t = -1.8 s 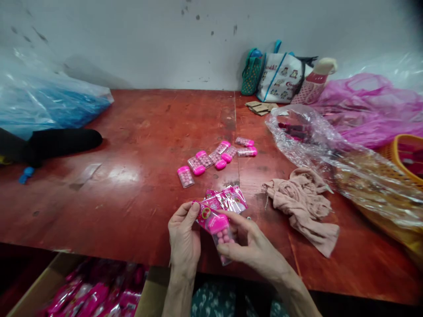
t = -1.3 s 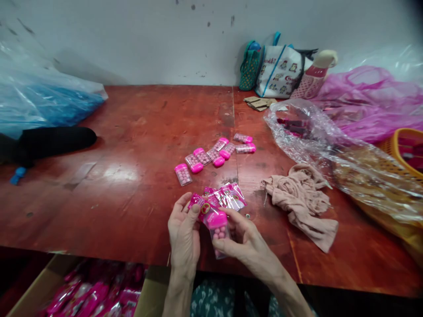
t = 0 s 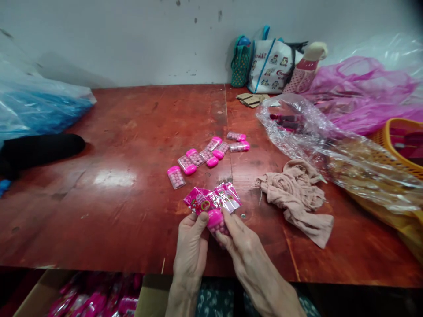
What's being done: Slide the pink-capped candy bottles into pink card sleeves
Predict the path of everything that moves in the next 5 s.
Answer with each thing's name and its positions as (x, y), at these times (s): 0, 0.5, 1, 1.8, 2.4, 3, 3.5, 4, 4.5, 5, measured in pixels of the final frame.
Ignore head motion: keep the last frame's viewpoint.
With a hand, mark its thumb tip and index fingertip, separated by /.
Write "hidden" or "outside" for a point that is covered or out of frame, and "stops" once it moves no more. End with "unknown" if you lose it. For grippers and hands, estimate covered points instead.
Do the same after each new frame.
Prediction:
pink-capped candy bottle: (217, 225) (223, 223) (214, 222) (216, 222) (220, 215) (223, 216) (153, 246) hidden hidden hidden
pink printed sleeve: (200, 203) (208, 204) (198, 196) (204, 200) (216, 206) (221, 211) (146, 244) hidden hidden hidden
left hand: (209, 210)/(211, 206) (222, 216)/(221, 209) (205, 207)/(211, 208) (205, 210)/(214, 214) (214, 217)/(218, 218) (220, 216)/(225, 217) (159, 251)/(161, 250) (161, 255)/(157, 240) (220, 222)/(226, 210) (214, 202)/(213, 199)
right hand: (222, 235)/(216, 209) (230, 236)/(225, 205) (223, 233)/(214, 220) (224, 232)/(216, 219) (224, 229)/(218, 217) (219, 226)/(224, 228) (222, 235)/(223, 227) (239, 202)/(237, 197) (235, 200)/(230, 202) (226, 215)/(225, 198)

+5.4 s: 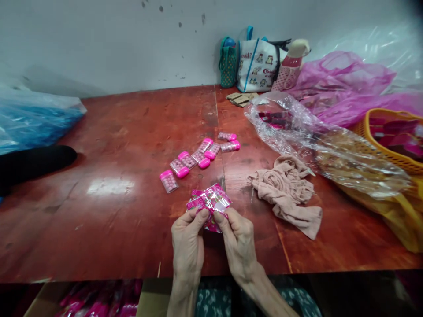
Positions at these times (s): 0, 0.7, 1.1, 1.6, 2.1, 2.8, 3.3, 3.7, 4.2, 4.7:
pink-capped candy bottle: (231, 146) (231, 146) (231, 146) (231, 146) (231, 146) (232, 158) (220, 200) (230, 192) (230, 192) (234, 191)
pink printed sleeve: (211, 218) (209, 220) (210, 215) (204, 223) (177, 217) (171, 216) (176, 217) (188, 219) (192, 221) (191, 217)
left hand: (209, 210)/(207, 210) (203, 213)/(202, 212) (203, 214)/(196, 210) (197, 214)/(193, 216) (166, 211)/(160, 212) (158, 210)/(153, 212) (164, 212)/(157, 214) (178, 213)/(174, 214) (180, 209)/(182, 214) (178, 210)/(177, 212)
right hand: (219, 212)/(218, 231) (217, 209)/(218, 219) (223, 205)/(224, 224) (210, 216)/(214, 223) (213, 171)/(216, 185) (229, 169)/(224, 159) (225, 210)/(219, 192) (200, 226)/(193, 223) (196, 230)/(189, 223) (233, 201)/(235, 186)

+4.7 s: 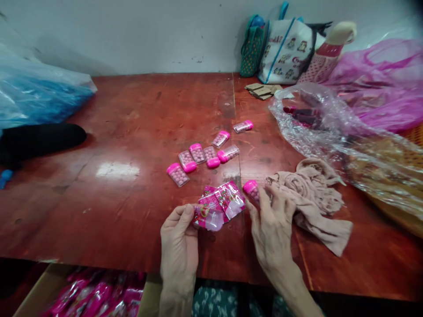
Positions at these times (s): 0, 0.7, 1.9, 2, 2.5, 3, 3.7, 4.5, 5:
pink-capped candy bottle: (255, 193) (237, 216) (233, 225) (236, 223) (246, 220) (243, 222) (247, 220) (238, 212) (251, 219)
pink printed sleeve: (207, 217) (204, 213) (199, 203) (200, 204) (208, 202) (209, 204) (216, 199) (212, 191) (254, 195)
left hand: (194, 208)/(192, 209) (190, 206)/(186, 209) (208, 197)/(218, 193) (210, 197)/(225, 196) (220, 202)/(232, 200) (221, 213)/(225, 201) (230, 207)/(243, 207) (229, 207)/(235, 201) (250, 221)/(251, 217)
right hand: (252, 203)/(255, 187) (239, 227)/(237, 208) (239, 241)/(236, 220) (240, 239)/(237, 219) (246, 236)/(245, 217) (243, 238)/(244, 216) (245, 235)/(251, 215) (247, 226)/(246, 206) (255, 209)/(249, 219)

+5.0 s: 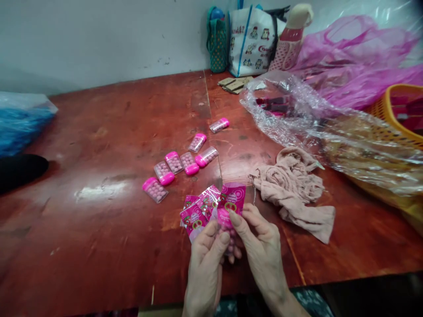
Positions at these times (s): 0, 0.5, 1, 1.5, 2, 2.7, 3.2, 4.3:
pink-capped candy bottle: (227, 231) (238, 236) (243, 232) (235, 232) (236, 234) (227, 228) (221, 229) (214, 237)
pink printed sleeve: (232, 200) (260, 214) (259, 212) (246, 207) (255, 210) (240, 208) (225, 207) (202, 211)
left hand: (230, 230)/(232, 224) (246, 244)/(250, 236) (245, 241)/(245, 230) (238, 235)/(240, 231) (243, 239)/(247, 232) (231, 230)/(230, 227) (217, 220)/(219, 216) (202, 222)/(215, 229)
right hand: (232, 217)/(228, 229) (235, 217)/(236, 239) (233, 218)/(238, 237) (234, 222)/(230, 232) (237, 217)/(237, 231) (232, 220)/(225, 229) (218, 241)/(219, 219) (217, 242)/(211, 256)

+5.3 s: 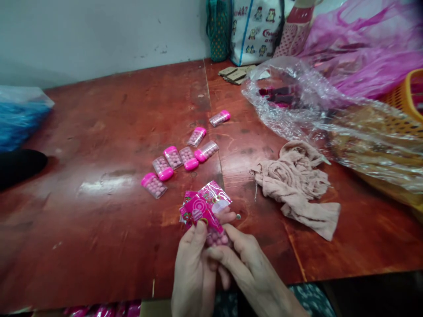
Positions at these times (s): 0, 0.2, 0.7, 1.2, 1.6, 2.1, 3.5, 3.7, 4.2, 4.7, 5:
pink-capped candy bottle: (213, 229) (215, 228) (181, 250) hidden hidden hidden hidden hidden hidden hidden hidden
pink printed sleeve: (202, 214) (206, 218) (173, 246) hidden hidden hidden hidden hidden hidden hidden hidden
pink-capped candy bottle: (206, 151) (206, 151) (206, 151) (206, 151) (206, 151) (206, 151) (206, 151) (206, 151) (204, 152) (217, 178) (210, 215)
pink printed sleeve: (196, 219) (196, 219) (196, 219) (196, 219) (193, 211) (194, 222) (202, 221) (198, 223) (167, 228) (159, 229) (165, 225)
left hand: (209, 221)/(223, 214) (211, 222)/(227, 217) (172, 255)/(190, 246) (174, 268)/(169, 254) (210, 229)/(216, 216) (189, 219)/(192, 211) (196, 220)/(187, 212) (203, 228)/(195, 225) (164, 225)/(163, 221) (149, 223)/(148, 223) (158, 221)/(160, 221)
right hand: (211, 249)/(209, 254) (212, 241)/(216, 262) (197, 269)/(199, 279) (291, 185)/(288, 195) (220, 201)/(218, 206) (216, 228)/(199, 224) (216, 217)/(213, 236) (215, 217)/(216, 239) (203, 158)/(199, 157) (198, 186)/(209, 179) (180, 238)/(199, 211)

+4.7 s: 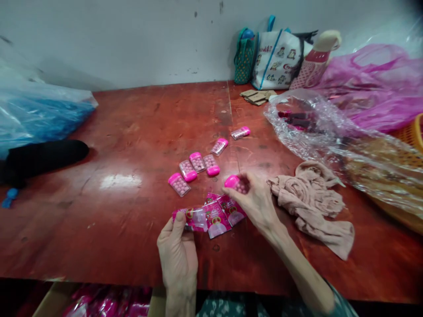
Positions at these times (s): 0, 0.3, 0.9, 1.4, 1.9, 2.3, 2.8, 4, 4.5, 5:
pink-capped candy bottle: (237, 185) (232, 216) (246, 219) (251, 222) (246, 227) (247, 226) (237, 231) (229, 239) (228, 237) (227, 235)
pink printed sleeve: (192, 219) (198, 216) (212, 218) (214, 219) (214, 219) (220, 216) (214, 209) (209, 214) (212, 208) (205, 208)
left hand: (185, 213)/(181, 214) (194, 211)/(192, 213) (214, 216)/(212, 211) (212, 215)/(213, 214) (214, 216)/(217, 209) (220, 217)/(210, 207) (227, 218)/(224, 219) (219, 219)/(228, 218) (225, 216)/(231, 216) (223, 222)/(232, 220)
right hand: (224, 188)/(233, 183) (212, 229)/(226, 209) (228, 225)/(238, 207) (239, 220)/(245, 207) (232, 233)/(231, 215) (235, 234)/(232, 213) (225, 243)/(229, 238) (218, 253)/(224, 253) unknown

